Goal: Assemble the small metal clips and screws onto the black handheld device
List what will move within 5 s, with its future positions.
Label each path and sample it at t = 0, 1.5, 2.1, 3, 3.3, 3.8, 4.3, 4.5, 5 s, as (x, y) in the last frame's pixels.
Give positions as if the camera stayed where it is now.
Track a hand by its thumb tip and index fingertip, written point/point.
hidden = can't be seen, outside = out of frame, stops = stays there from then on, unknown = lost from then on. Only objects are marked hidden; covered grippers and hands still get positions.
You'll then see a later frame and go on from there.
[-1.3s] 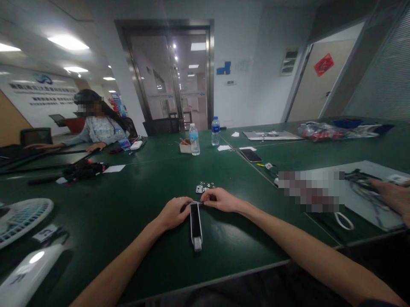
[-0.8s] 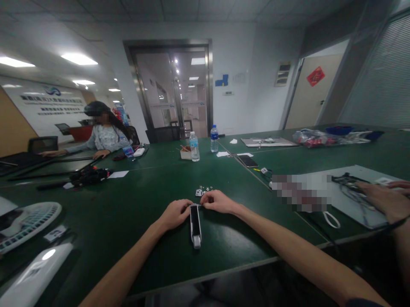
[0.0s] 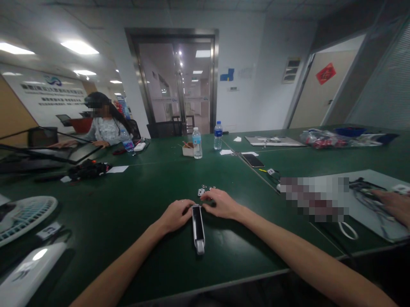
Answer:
small metal bracket plate: (201, 192) (222, 185) hidden hidden hidden hidden hidden hidden hidden
small metal bracket plate: hidden (210, 195) (219, 178) hidden hidden hidden hidden hidden hidden
right hand: (205, 204)/(201, 200) (223, 186)/(224, 187) (220, 180)/(221, 183) (211, 193)/(207, 191) (209, 195)/(203, 192) (213, 196)/(214, 196) (219, 187)/(218, 188) (218, 189)/(215, 186) (218, 190)/(219, 191)

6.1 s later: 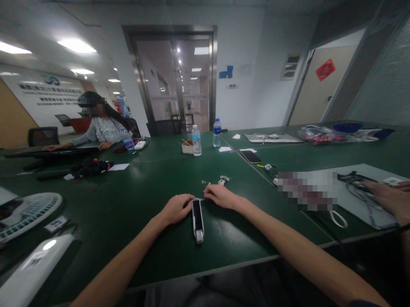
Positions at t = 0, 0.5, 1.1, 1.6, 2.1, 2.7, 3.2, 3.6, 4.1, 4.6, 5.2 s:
right hand: (205, 195)/(205, 197) (207, 200)/(204, 201) (203, 202)/(202, 201) (211, 186)/(210, 185) (215, 184)/(212, 183) (215, 188)/(215, 188) (208, 200)/(204, 201) (205, 201)/(204, 199) (205, 201)/(203, 200) (203, 200)/(202, 200) (201, 203)/(200, 200)

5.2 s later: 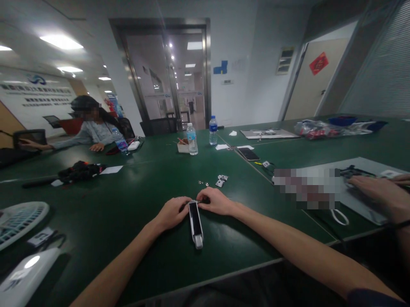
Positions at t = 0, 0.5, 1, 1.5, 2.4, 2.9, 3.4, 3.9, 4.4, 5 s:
right hand: (198, 205)/(197, 202) (199, 205)/(198, 202) (199, 204)/(199, 202) (201, 204)/(200, 202) (210, 184)/(205, 181) (211, 184)/(211, 185) (211, 186)/(213, 186) (213, 187)/(213, 186) (213, 187)/(214, 187) (213, 186)/(211, 187)

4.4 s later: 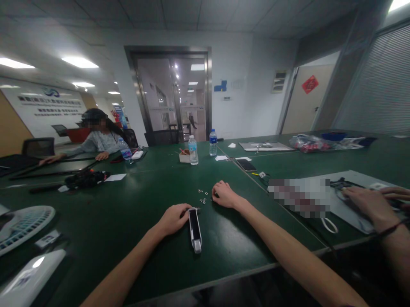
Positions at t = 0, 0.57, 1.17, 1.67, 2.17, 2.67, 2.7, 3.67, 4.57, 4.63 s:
right hand: (213, 196)/(214, 196) (212, 194)/(211, 195) (207, 203)/(204, 202) (203, 210)/(201, 209) (203, 208)/(201, 204) (213, 202)/(213, 202) (213, 203)/(213, 203) (212, 204)/(214, 205) (208, 196)/(211, 197) (208, 197)/(211, 198)

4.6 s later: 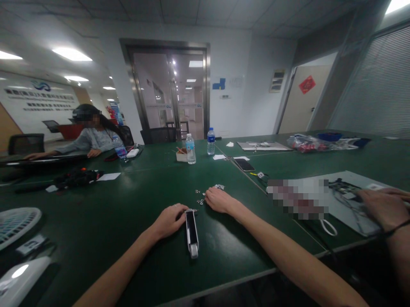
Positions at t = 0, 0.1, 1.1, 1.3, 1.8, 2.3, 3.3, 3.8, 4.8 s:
left hand: (187, 214)/(190, 212) (187, 214)/(190, 212) (188, 214)/(190, 212) (187, 214)/(190, 212) (187, 214)/(190, 212) (188, 213)/(190, 212) (185, 195)/(185, 193) (195, 192)/(196, 187) unknown

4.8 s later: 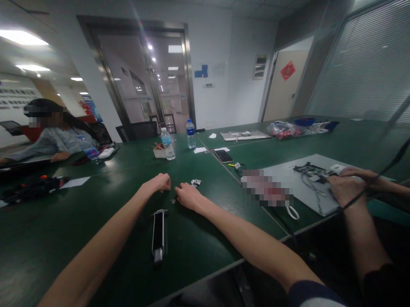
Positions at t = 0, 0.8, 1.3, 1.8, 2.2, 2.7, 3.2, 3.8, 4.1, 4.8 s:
right hand: (178, 196)/(177, 193) (180, 196)/(178, 195) (171, 197)/(170, 197) (169, 200)/(172, 203) (169, 200)/(173, 203) (171, 200)/(174, 201) (172, 200)/(174, 201) (185, 186)/(183, 189) stops

